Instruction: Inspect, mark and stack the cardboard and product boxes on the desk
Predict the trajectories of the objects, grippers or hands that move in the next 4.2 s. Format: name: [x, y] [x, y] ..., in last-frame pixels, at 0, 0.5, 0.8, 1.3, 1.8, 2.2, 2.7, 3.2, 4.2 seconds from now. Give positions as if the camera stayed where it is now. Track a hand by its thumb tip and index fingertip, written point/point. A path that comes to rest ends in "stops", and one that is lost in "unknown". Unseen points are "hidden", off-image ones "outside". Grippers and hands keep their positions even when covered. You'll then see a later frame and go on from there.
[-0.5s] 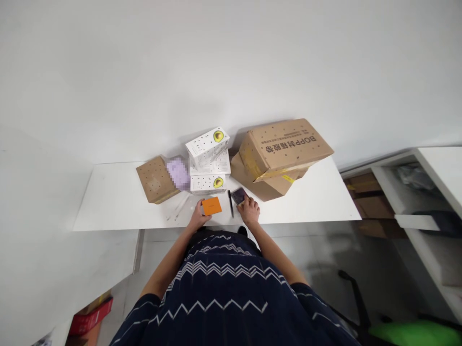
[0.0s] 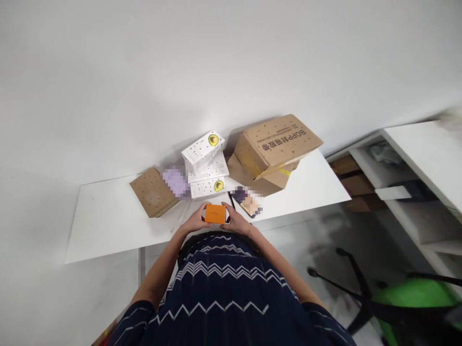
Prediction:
small orange box: [215, 213] [227, 212] [220, 209] [171, 181] [173, 172] [175, 166] stops
lilac dotted box: [176, 183] [176, 180] [178, 183] [174, 212] [175, 213] [188, 222] [211, 209] [207, 209] [217, 204]
left hand: [213, 227]/[212, 204] [182, 187]/[178, 176] [183, 174]/[175, 166] [179, 204]/[173, 190] [183, 221]/[178, 201] [184, 235]/[193, 214] [202, 218]/[206, 205] [192, 200]/[194, 206] [200, 211]/[194, 193]
right hand: [221, 228]/[220, 204] [226, 224]/[234, 206] [220, 222]/[227, 203] [174, 195]/[180, 174] unknown

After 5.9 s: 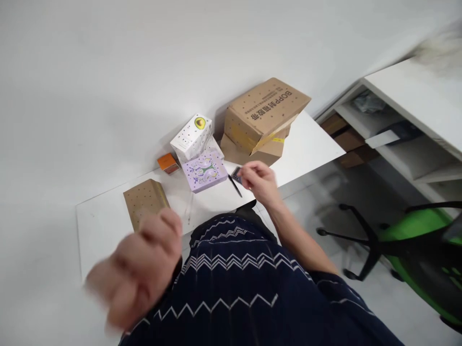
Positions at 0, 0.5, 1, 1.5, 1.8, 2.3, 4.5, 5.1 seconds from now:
lilac dotted box: [204, 171] [205, 170] [204, 172] [205, 174] [205, 173] [206, 159] [206, 173] [206, 169]
black marker pen: [235, 185] [230, 182] [240, 183] [238, 183] [237, 186] [245, 184] [240, 170] [246, 171]
left hand: [120, 308]/[144, 267] [201, 182]/[183, 169] [186, 176]/[188, 175] [191, 180]/[186, 174] [195, 179]/[184, 167] [208, 174]/[199, 150] [189, 180]/[188, 169] [192, 177]/[197, 174]
right hand: [242, 177]/[235, 180] [235, 189]/[232, 187] [232, 185]/[228, 176] [230, 185]/[222, 176] [229, 188]/[221, 181] [234, 177]/[230, 183] [228, 169]/[233, 165] [238, 163]/[233, 169]

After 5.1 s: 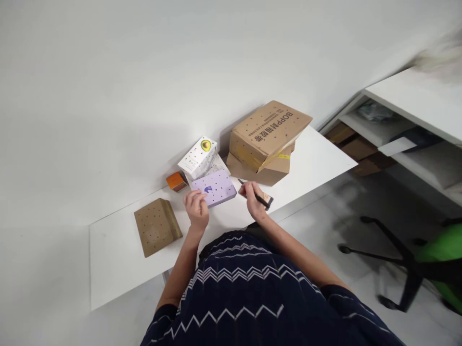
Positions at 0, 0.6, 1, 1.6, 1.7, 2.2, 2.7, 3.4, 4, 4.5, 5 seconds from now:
smartphone with picture case: [260, 197] [260, 197] [260, 197] [260, 197] [260, 197] [260, 197] [260, 197] [251, 194] [256, 215] [237, 226] [230, 224]
black marker pen: [255, 194] [229, 181] [224, 183] [241, 180] [256, 182] [237, 203] stops
left hand: [201, 197]/[205, 194] [216, 195]/[218, 190] [215, 195]/[217, 190] [215, 195]/[217, 191] [215, 195]/[217, 191] [215, 194]/[217, 191] [215, 195]/[217, 191] [202, 205]/[197, 197] [211, 203]/[202, 193] stops
right hand: [246, 183]/[241, 188] [216, 180]/[217, 183] [215, 182]/[214, 185] [226, 176]/[226, 181] [241, 177]/[239, 183] [238, 210]/[238, 208] [238, 209]/[239, 206] [254, 204]/[258, 189] [266, 199]/[243, 203] [247, 200]/[226, 207] [238, 201]/[220, 209]

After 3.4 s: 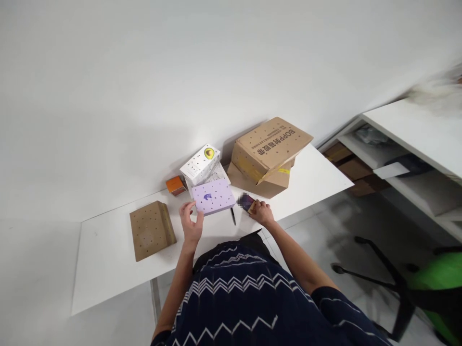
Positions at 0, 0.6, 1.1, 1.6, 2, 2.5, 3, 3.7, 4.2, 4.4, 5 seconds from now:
smartphone with picture case: [250, 205] [260, 232] [239, 243] [231, 239] [223, 234] [227, 227] [228, 224] [255, 205] [247, 205] stops
small brown dotted cardboard box: [152, 231] [152, 231] [152, 231] [152, 231] [152, 231] [152, 231] [152, 231] [152, 231] [152, 231] [151, 230] [170, 246]
left hand: [200, 211]/[196, 203] [209, 210]/[201, 199] [209, 210]/[201, 199] [209, 209]/[202, 198] [206, 211]/[202, 199] [207, 211]/[203, 199] [209, 211]/[202, 199] [197, 203]/[193, 197] [189, 212]/[188, 208] [168, 220]/[151, 217] [177, 249]/[163, 228]
right hand: [251, 214]/[256, 200] [265, 211]/[241, 213] [246, 210]/[225, 215] [237, 211]/[218, 217] [231, 207]/[214, 212] [233, 207]/[214, 211] [234, 207]/[214, 212] [254, 207]/[254, 203] [243, 211]/[249, 201] [243, 211]/[249, 201] [250, 212]/[249, 206]

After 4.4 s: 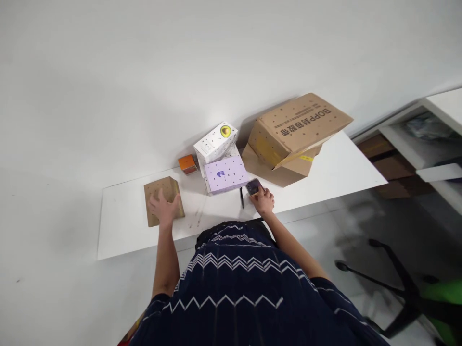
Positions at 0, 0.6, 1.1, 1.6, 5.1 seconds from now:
black marker pen: [242, 198] [242, 198] [243, 194] [265, 208] [270, 218]
small brown dotted cardboard box: [163, 201] [179, 217] [204, 220] [230, 208] [234, 207]
left hand: [178, 195]/[163, 190] [185, 221]/[174, 201] [202, 240]/[212, 212] [225, 228]/[234, 204] [215, 216]/[209, 209]
right hand: [252, 196]/[260, 187] [261, 197]/[261, 191] [242, 199]/[244, 196] [260, 215]/[259, 214] [265, 209]/[261, 214]

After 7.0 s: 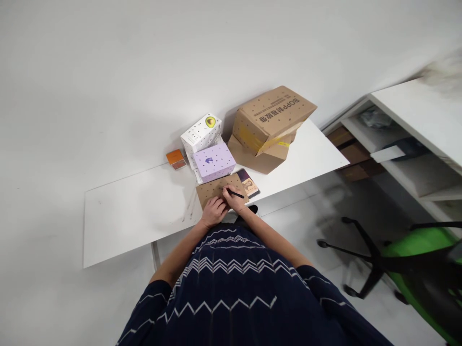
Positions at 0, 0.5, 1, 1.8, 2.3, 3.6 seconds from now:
smartphone with picture case: [248, 184] [248, 184] [248, 184] [247, 180] [255, 188] [230, 209]
black marker pen: [234, 193] [251, 189] [244, 188] hidden hidden hidden
right hand: [225, 189]/[223, 191] [239, 183]/[238, 187] [245, 199]/[245, 196] [242, 189]/[248, 180] [253, 193]/[259, 187] [237, 197]/[221, 200]

